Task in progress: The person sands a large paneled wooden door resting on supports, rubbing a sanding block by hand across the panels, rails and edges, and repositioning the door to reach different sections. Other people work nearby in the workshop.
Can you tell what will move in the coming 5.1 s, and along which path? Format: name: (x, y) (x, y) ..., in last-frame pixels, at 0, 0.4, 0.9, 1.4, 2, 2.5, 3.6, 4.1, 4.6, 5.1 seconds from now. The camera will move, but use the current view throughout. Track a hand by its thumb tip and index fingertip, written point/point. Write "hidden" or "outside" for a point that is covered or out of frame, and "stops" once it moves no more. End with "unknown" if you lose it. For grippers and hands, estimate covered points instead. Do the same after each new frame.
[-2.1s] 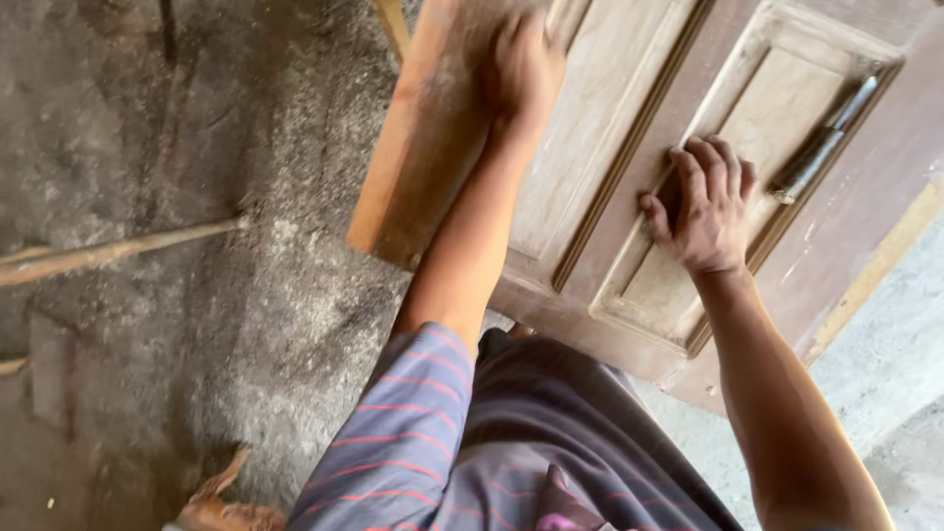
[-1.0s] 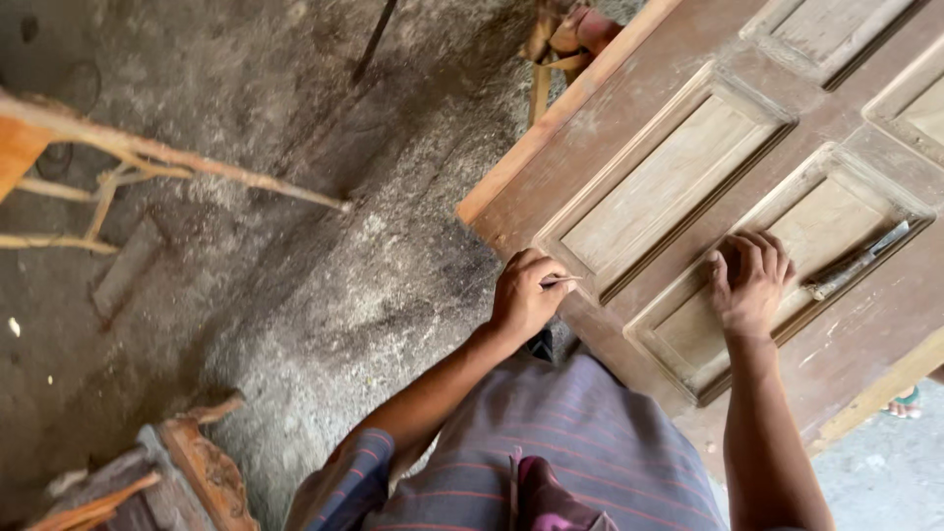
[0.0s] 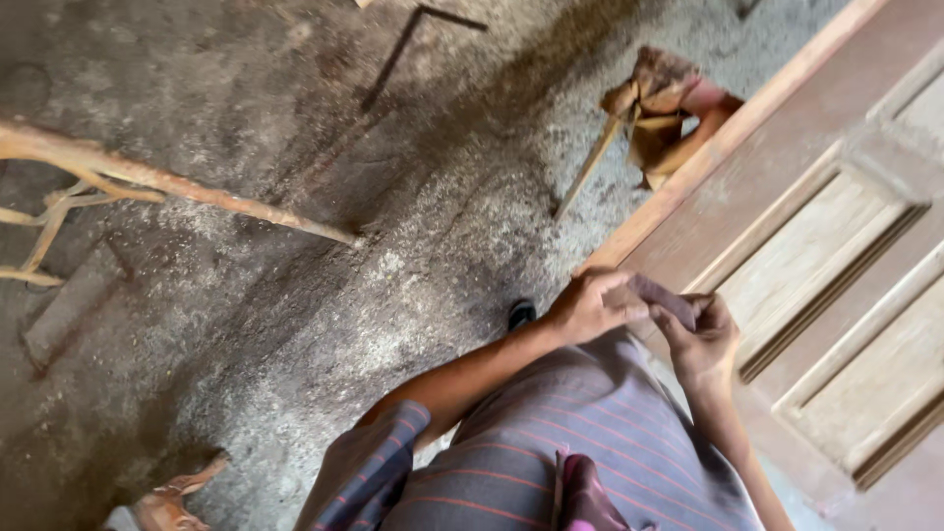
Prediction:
folded piece of brown sandpaper: (662, 299) (671, 313) (671, 311) (717, 310) (632, 216) (681, 223) (717, 164) (698, 193) (740, 216) (725, 261)
left hand: (644, 312)/(634, 276) (666, 320)/(662, 316) (657, 328)/(662, 281) (695, 335)/(725, 289) (602, 253)/(637, 219) (626, 232)/(707, 199) (665, 134)/(700, 183) (670, 193)/(685, 225) (758, 188)/(764, 233) (764, 185)/(813, 168)
right hand: (658, 310)/(680, 309) (653, 318)/(679, 314) (664, 319)/(678, 316) (700, 319)/(698, 310) (611, 226)/(625, 220) (662, 212)/(678, 217) (699, 149)/(732, 159) (724, 196)/(770, 185) (725, 205)/(779, 205) (712, 249)/(746, 250)

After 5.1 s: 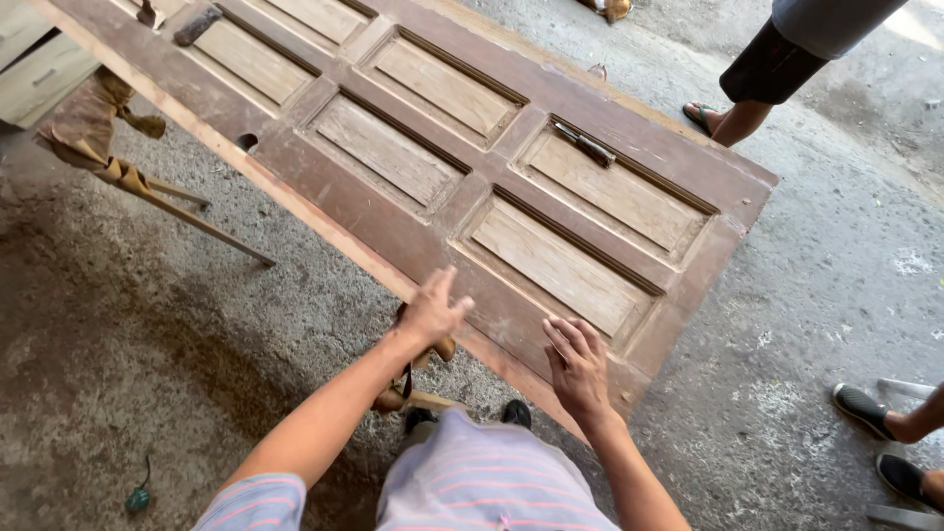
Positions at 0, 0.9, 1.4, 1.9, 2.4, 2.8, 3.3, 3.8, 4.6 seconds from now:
folded piece of brown sandpaper: (555, 336) (547, 352) (510, 308) (590, 348) (576, 348) (516, 310) (606, 363) (594, 352) (585, 352)
left hand: (472, 301)/(453, 264) (440, 267)/(411, 238) (437, 272)/(409, 242) (439, 273)/(410, 244) stops
right hand: (543, 346)/(544, 321) (538, 346)/(534, 326) (521, 324)/(516, 311) (588, 359)/(590, 336) (573, 348)/(574, 343) (523, 315)/(525, 313) (587, 356)/(598, 359) (583, 350)/(595, 354) (574, 352)/(587, 354)

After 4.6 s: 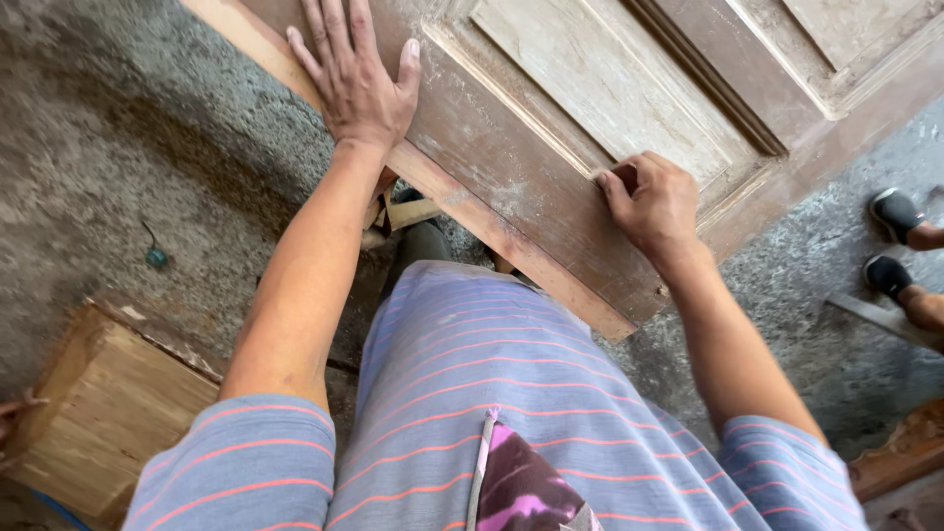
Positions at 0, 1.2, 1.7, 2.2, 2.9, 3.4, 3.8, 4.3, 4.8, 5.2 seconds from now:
folded piece of brown sandpaper: (619, 177) (606, 155) (637, 200) (616, 177) (627, 188) (564, 134) (505, 68) (464, 12) (524, 67) (524, 81)
left hand: (409, 44)/outside (417, 51)/outside (414, 54)/outside (418, 58)/(361, 0) (418, 57)/outside (419, 61)/(362, 1) (425, 54)/outside (425, 37)/outside (425, 38)/outside (428, 52)/outside
right hand: (605, 178)/(622, 179) (595, 161)/(615, 167) (611, 185)/(630, 189) (603, 181)/(623, 184) (591, 169)/(611, 171) (554, 139)/(574, 143) (505, 82)/(523, 81) (467, 35)/(490, 32) (485, 48)/(509, 50) (484, 63)/(505, 64)

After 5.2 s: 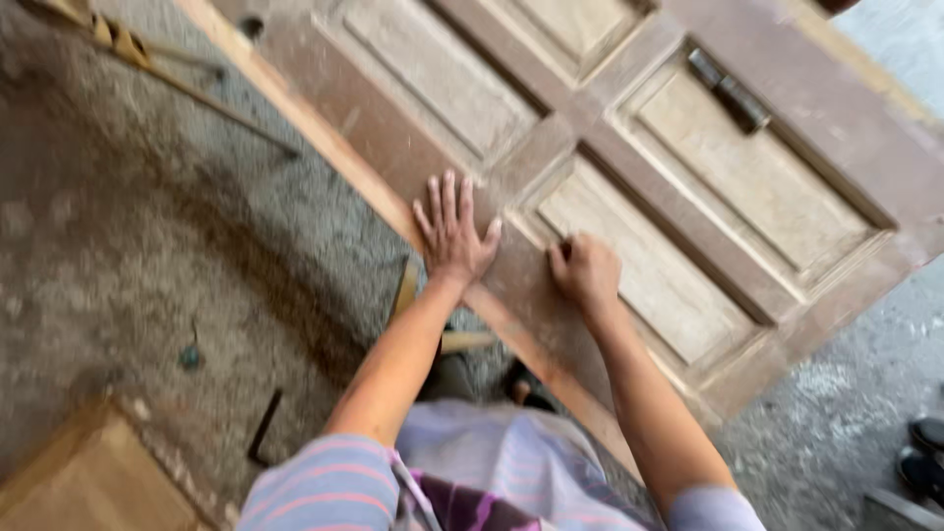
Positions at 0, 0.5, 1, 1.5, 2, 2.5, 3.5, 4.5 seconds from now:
folded piece of brown sandpaper: (565, 249) (527, 212) (565, 252) (608, 296) (647, 326) (717, 384) (662, 350) (627, 297)
right hand: (536, 234)/(551, 236) (528, 228)/(544, 231) (543, 245)/(561, 248) (586, 288)/(601, 292) (630, 324)/(649, 328) (696, 375)/(716, 380) (654, 351)/(660, 347) (628, 313)/(639, 314)

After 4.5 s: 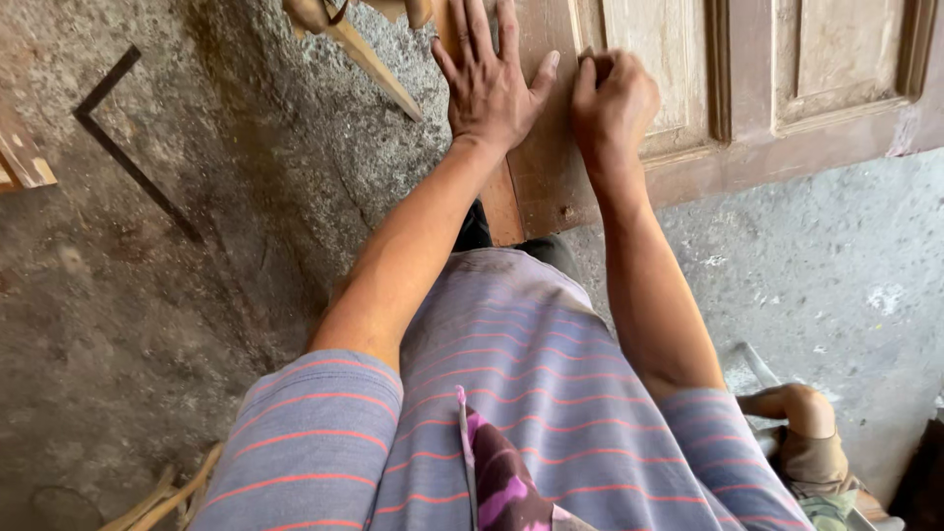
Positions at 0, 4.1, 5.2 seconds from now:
folded piece of brown sandpaper: (600, 65) (693, 1) outside
left hand: (550, 56)/outside (556, 51)/(479, 26) outside
right hand: (590, 86)/(599, 96) (679, 23)/(676, 16) outside

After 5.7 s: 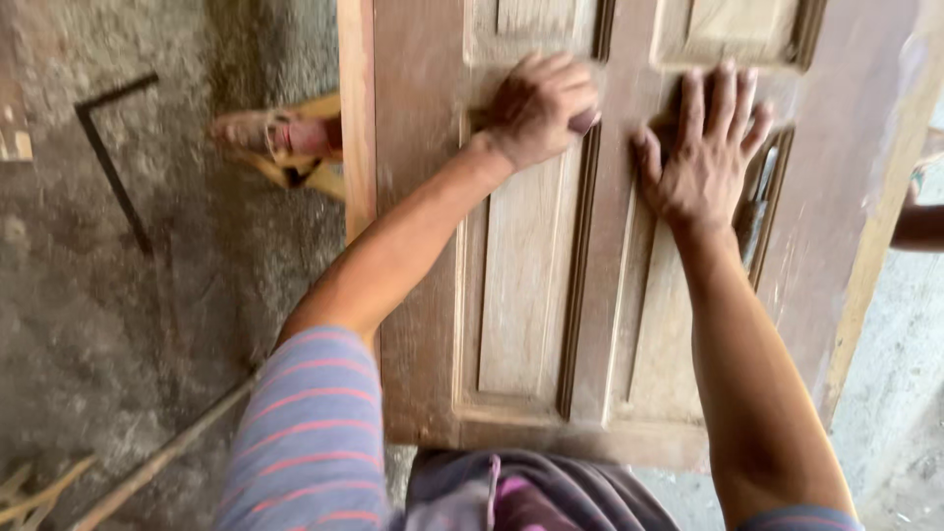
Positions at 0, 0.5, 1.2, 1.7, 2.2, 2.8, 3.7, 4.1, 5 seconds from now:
folded piece of brown sandpaper: (584, 119) (504, 130) (504, 124) (582, 142) (436, 120) (563, 112) (450, 261) (550, 360) (600, 308)
left hand: (581, 98)/(562, 111) (553, 105)/(538, 115) (547, 107)/(534, 119) (571, 111)/(557, 118) (448, 95)/(442, 102) (564, 85)/(546, 101) (444, 253)/(427, 223) (541, 317)/(535, 281) (622, 325)/(626, 310)
right hand: (638, 125)/(698, 69) (639, 133)/(698, 79) (642, 127)/(699, 74) (644, 129)/(698, 77) (646, 127)/(699, 76) (651, 118)/(705, 63) (649, 118)/(694, 63) (574, 373)/(576, 360) (673, 296)/(682, 261)

